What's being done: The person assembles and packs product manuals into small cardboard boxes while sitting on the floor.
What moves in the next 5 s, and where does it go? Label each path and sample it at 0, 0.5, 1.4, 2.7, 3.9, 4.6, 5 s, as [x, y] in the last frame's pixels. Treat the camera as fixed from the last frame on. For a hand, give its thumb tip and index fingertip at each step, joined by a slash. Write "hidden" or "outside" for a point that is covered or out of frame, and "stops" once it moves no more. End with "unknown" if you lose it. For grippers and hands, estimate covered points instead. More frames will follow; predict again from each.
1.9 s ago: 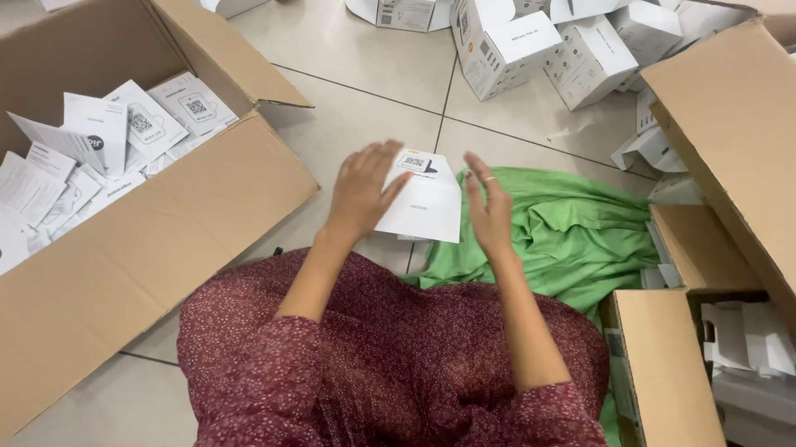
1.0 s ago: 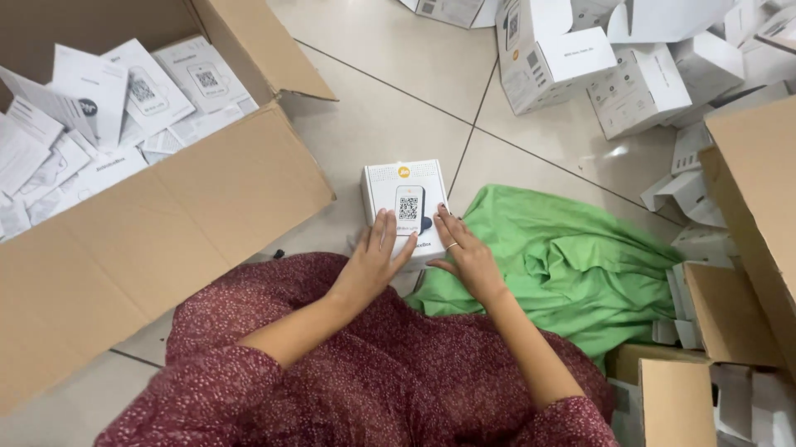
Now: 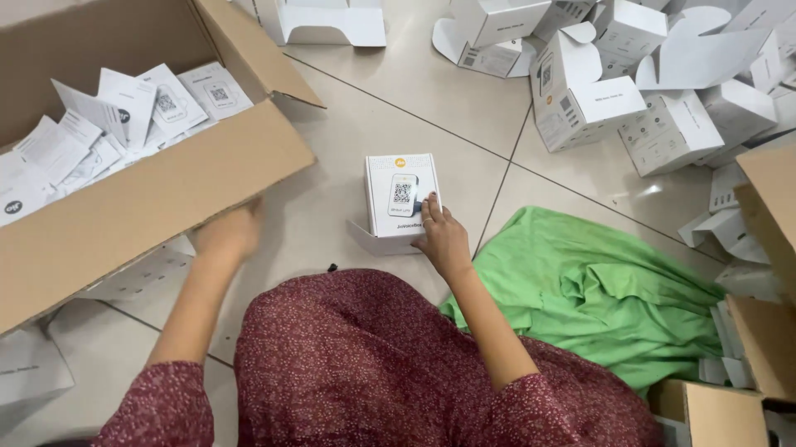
white product box with open flaps: [582, 99] [582, 99] [582, 99] [582, 99] [567, 150] [544, 184] [545, 170]
left hand: [261, 198]/[254, 194] [370, 254]/[396, 242] [387, 109]/[389, 64] [574, 165]/[533, 133] [492, 189]/[481, 163] [488, 234]/[455, 193] [519, 201]/[498, 143]
right hand: [414, 248]/[425, 203] [426, 251]/[423, 215] [396, 123]/[406, 83] [707, 216]/[645, 185] [551, 194]/[579, 158] [519, 272]/[549, 242] [527, 247]/[559, 219]

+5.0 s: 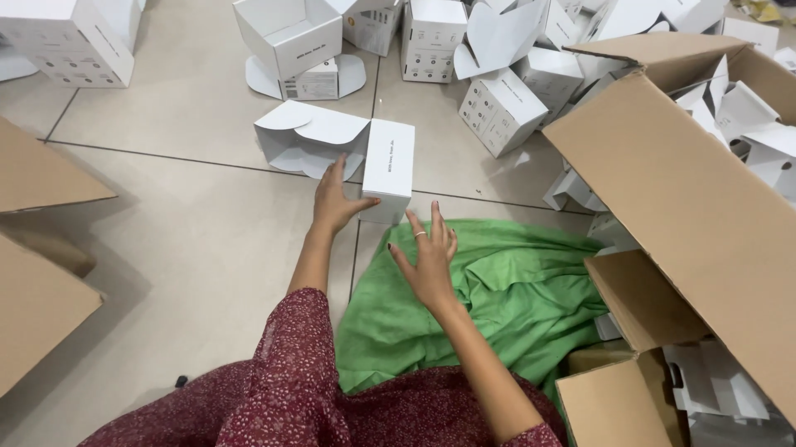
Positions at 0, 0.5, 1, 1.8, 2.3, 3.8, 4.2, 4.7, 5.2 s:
white product box with open flaps: [383, 168] [347, 203] [325, 275] [316, 281] [319, 280] [328, 278] [324, 281] [319, 263] [319, 263]
left hand: [380, 203]/[342, 154] [374, 235]/[373, 236] [311, 285]/[322, 264] [291, 264]/[303, 229] [279, 262]/[295, 232] [278, 254]/[273, 233] [250, 237]/[234, 205] [19, 304]/outside outside
right hand: [392, 248]/[411, 211] [388, 221]/[392, 204] [366, 279]/[371, 251] [344, 275]/[347, 231] [349, 270]/[340, 226] [348, 250]/[350, 232] [332, 254]/[344, 219] [187, 290]/[183, 241] outside

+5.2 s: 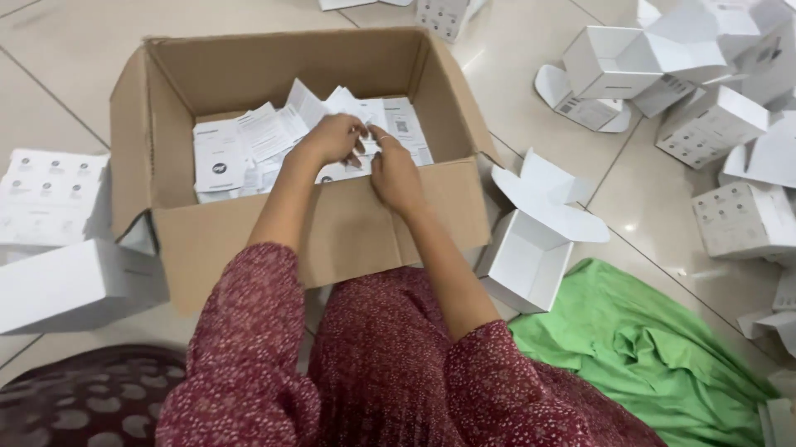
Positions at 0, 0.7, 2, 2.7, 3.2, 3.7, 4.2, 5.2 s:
white leaflet with QR code: [353, 103] [355, 110] [382, 65] [394, 83] [464, 113] [516, 249] [511, 253] [502, 259]
left hand: [356, 133]/[365, 137] [355, 130]/[373, 117] [361, 79]/[340, 44] [378, 95]/[375, 90] [445, 113]/[440, 95] [505, 237]/[506, 228] [403, 74]/[401, 69] [333, 132]/[331, 99]
right hand: [382, 155]/[371, 127] [370, 159]/[372, 143] [394, 83]/[388, 98] [409, 89]/[402, 92] [477, 129]/[498, 114] [537, 260]/[558, 253] [425, 106]/[430, 84] [360, 129]/[364, 114]

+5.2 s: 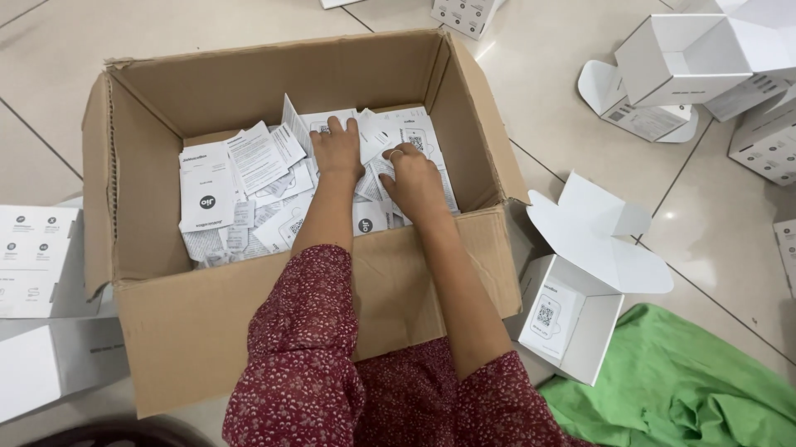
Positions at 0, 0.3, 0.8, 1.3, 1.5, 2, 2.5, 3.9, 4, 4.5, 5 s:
white manual with round Jio logo: [367, 134] [362, 143] [455, 120] [640, 255] [646, 271] [584, 279] [546, 326] stops
left hand: [350, 167]/[348, 128] [341, 139]/[347, 137] [440, 147]/[428, 113] [650, 290]/[633, 264] [672, 310]/[644, 269] [603, 299]/[591, 276] [573, 285]/[565, 255] [331, 205]/[337, 186] [338, 222]/[335, 189] [355, 217]/[343, 191] [349, 205]/[359, 188]
right hand: [384, 177]/[388, 159] [381, 173]/[384, 154] [475, 155]/[474, 136] [676, 316]/[684, 290] [699, 337]/[699, 315] [633, 324]/[631, 312] [623, 331]/[631, 323] [384, 239]/[386, 209] [381, 238]/[385, 209] [374, 237]/[385, 210] [388, 235]/[386, 213]

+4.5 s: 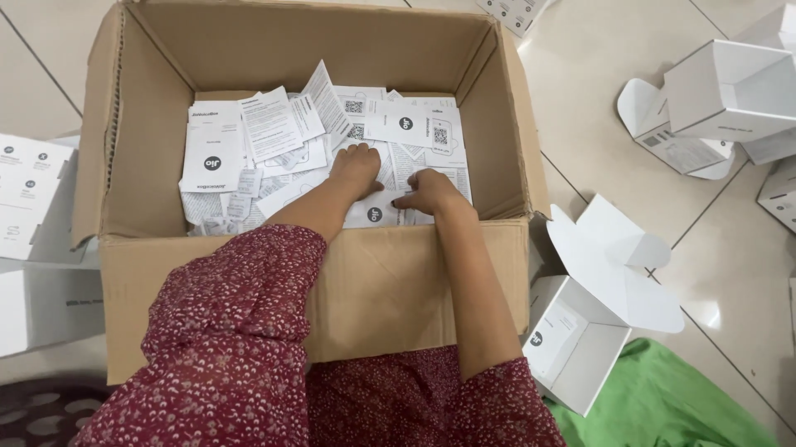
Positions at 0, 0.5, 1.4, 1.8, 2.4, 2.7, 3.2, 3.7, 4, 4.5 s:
small white sachet: hidden hidden [361, 139] [412, 136] [600, 302] [559, 318] [559, 318] [559, 318] hidden hidden
left hand: [381, 188]/[373, 159] [378, 174]/[391, 158] [377, 181]/[374, 170] [415, 145]/[414, 132] [658, 352]/[654, 337] [649, 355]/[651, 330] outside outside outside outside
right hand: [398, 209]/[413, 185] [412, 209]/[413, 188] [407, 211]/[414, 190] [438, 151]/[448, 123] [680, 377]/[682, 362] [713, 417]/[719, 397] outside outside outside outside

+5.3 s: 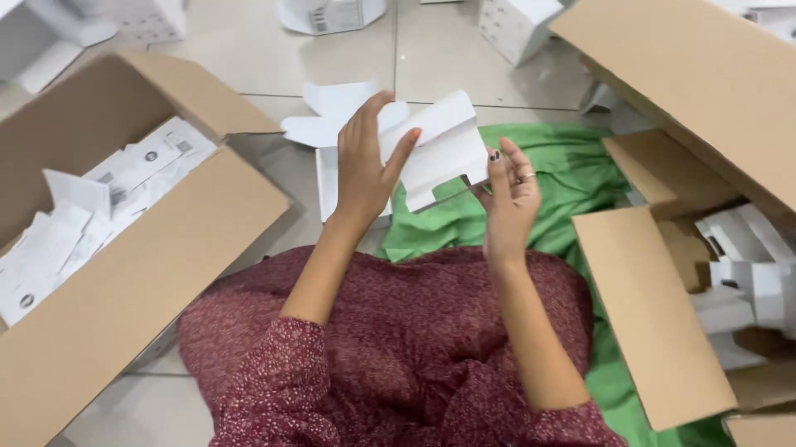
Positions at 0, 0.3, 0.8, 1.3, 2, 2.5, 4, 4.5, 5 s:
folded white cardboard insert: [438, 149] [369, 189] [374, 193] [379, 193] [378, 200] [377, 200] [367, 191] stops
left hand: [423, 138]/[393, 95] [323, 197]/[326, 182] [340, 212]/[345, 193] [333, 215]/[347, 195] [346, 220]/[345, 212] [341, 222]/[348, 214] [752, 181]/[759, 148] outside outside
right hand: [496, 157]/[501, 139] [388, 184]/[388, 180] [375, 190]/[389, 174] [382, 195]/[375, 177] [364, 219]/[366, 215] [370, 218]/[363, 211] outside outside outside

